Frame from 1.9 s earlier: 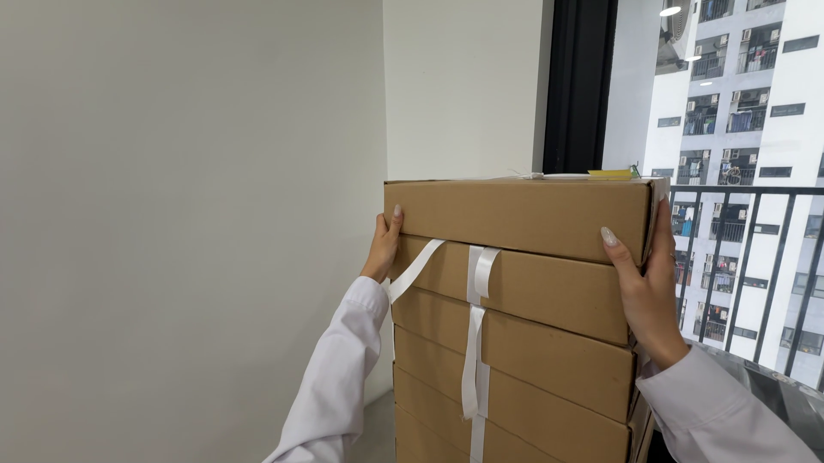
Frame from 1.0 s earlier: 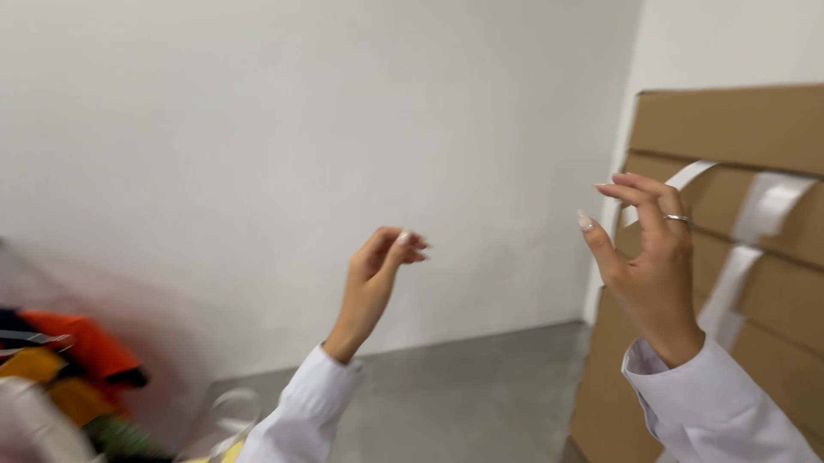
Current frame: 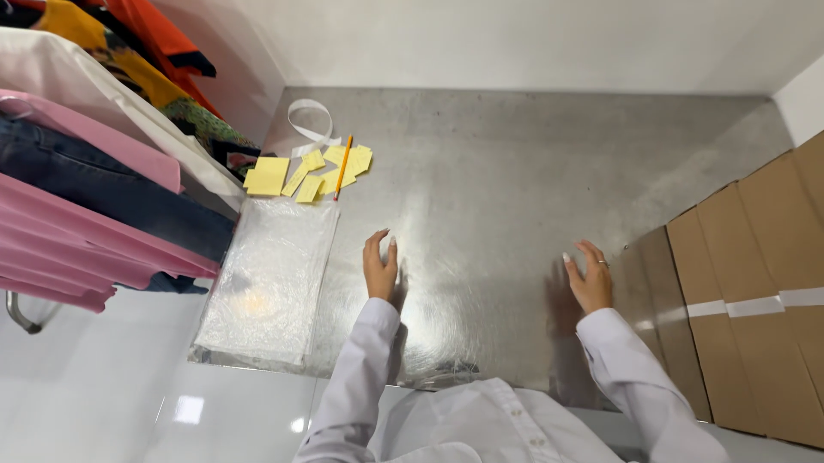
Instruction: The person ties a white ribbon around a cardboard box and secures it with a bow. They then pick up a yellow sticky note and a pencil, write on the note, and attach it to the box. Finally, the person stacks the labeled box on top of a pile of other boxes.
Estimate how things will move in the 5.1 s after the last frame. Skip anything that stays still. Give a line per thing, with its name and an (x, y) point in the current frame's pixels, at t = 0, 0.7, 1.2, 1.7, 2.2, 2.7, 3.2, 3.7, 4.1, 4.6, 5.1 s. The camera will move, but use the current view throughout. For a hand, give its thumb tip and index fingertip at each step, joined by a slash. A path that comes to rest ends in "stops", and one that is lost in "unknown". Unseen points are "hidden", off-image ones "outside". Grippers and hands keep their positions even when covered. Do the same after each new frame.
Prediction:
left hand: (394, 240)/(388, 230) (409, 258)/(401, 241) (410, 257)/(403, 239) (415, 258)/(408, 241) (473, 230)/(469, 212) outside unknown
right hand: (564, 257)/(575, 243) (559, 270)/(564, 253) (563, 267)/(566, 252) (575, 275)/(573, 258) (737, 310)/(747, 285) unknown

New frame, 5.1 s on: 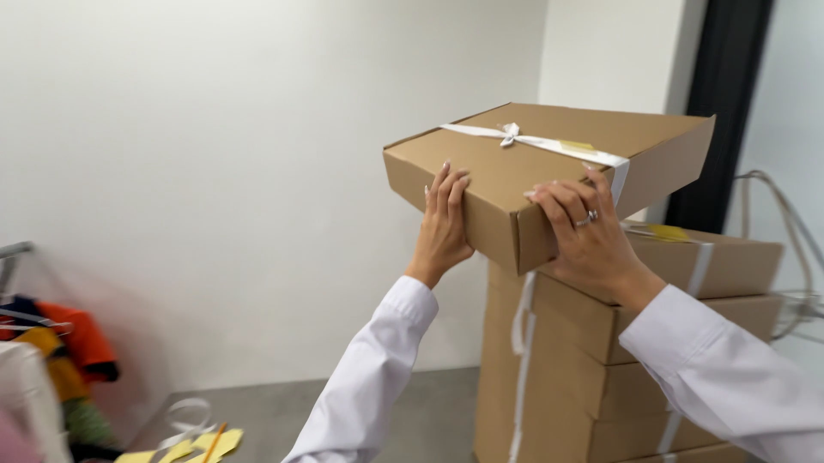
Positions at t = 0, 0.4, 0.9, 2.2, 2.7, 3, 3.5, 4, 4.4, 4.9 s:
cardboard box with a single white ribbon and small bow: (547, 170) (391, 246) (299, 384) outside outside outside outside outside outside outside
left hand: (462, 231)/(468, 177) (340, 303)/(343, 262) (227, 455)/(233, 431) outside outside outside outside outside outside outside
right hand: (559, 245)/(530, 186) (425, 318)/(405, 283) outside/(460, 452) outside outside outside unknown

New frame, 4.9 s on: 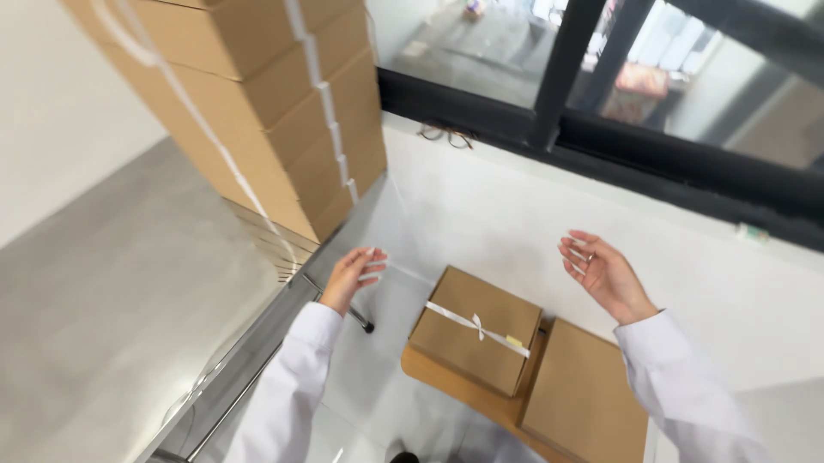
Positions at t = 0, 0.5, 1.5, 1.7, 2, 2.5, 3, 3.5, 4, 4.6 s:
cardboard box with crossed white ribbon and long-tailed bow: hidden outside outside outside outside outside outside outside (556, 181) (508, 300)
left hand: (372, 249)/(379, 250) (156, 194)/(182, 197) outside outside outside outside outside outside (310, 181)/(355, 159) (421, 274)/(432, 290)
right hand: (582, 245)/(572, 230) (469, 112)/(454, 98) outside outside outside outside outside outside (745, 362)/(752, 290) (587, 401)/(606, 348)

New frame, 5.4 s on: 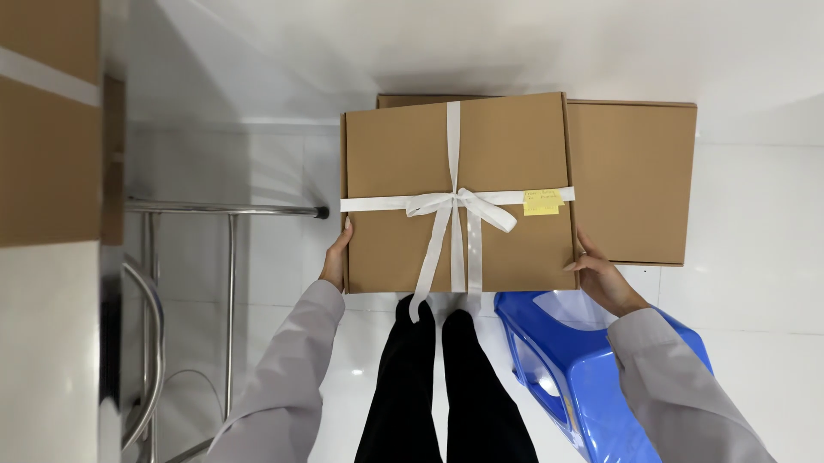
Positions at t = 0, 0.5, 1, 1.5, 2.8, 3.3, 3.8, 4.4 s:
cardboard box with crossed white ribbon and long-tailed bow: (458, 195) (442, 190) (444, 188) (447, 192) (440, 212) (440, 212) (440, 212) hidden
left hand: (357, 219)/(356, 224) (352, 199)/(350, 210) (352, 196)/(355, 208) (352, 204)/(353, 225) (335, 260)/(351, 257) outside unknown
right hand: (564, 269)/(565, 208) (550, 267)/(557, 241) (529, 255)/(540, 246) (525, 257)/(534, 259) (582, 250)/(575, 230) unknown

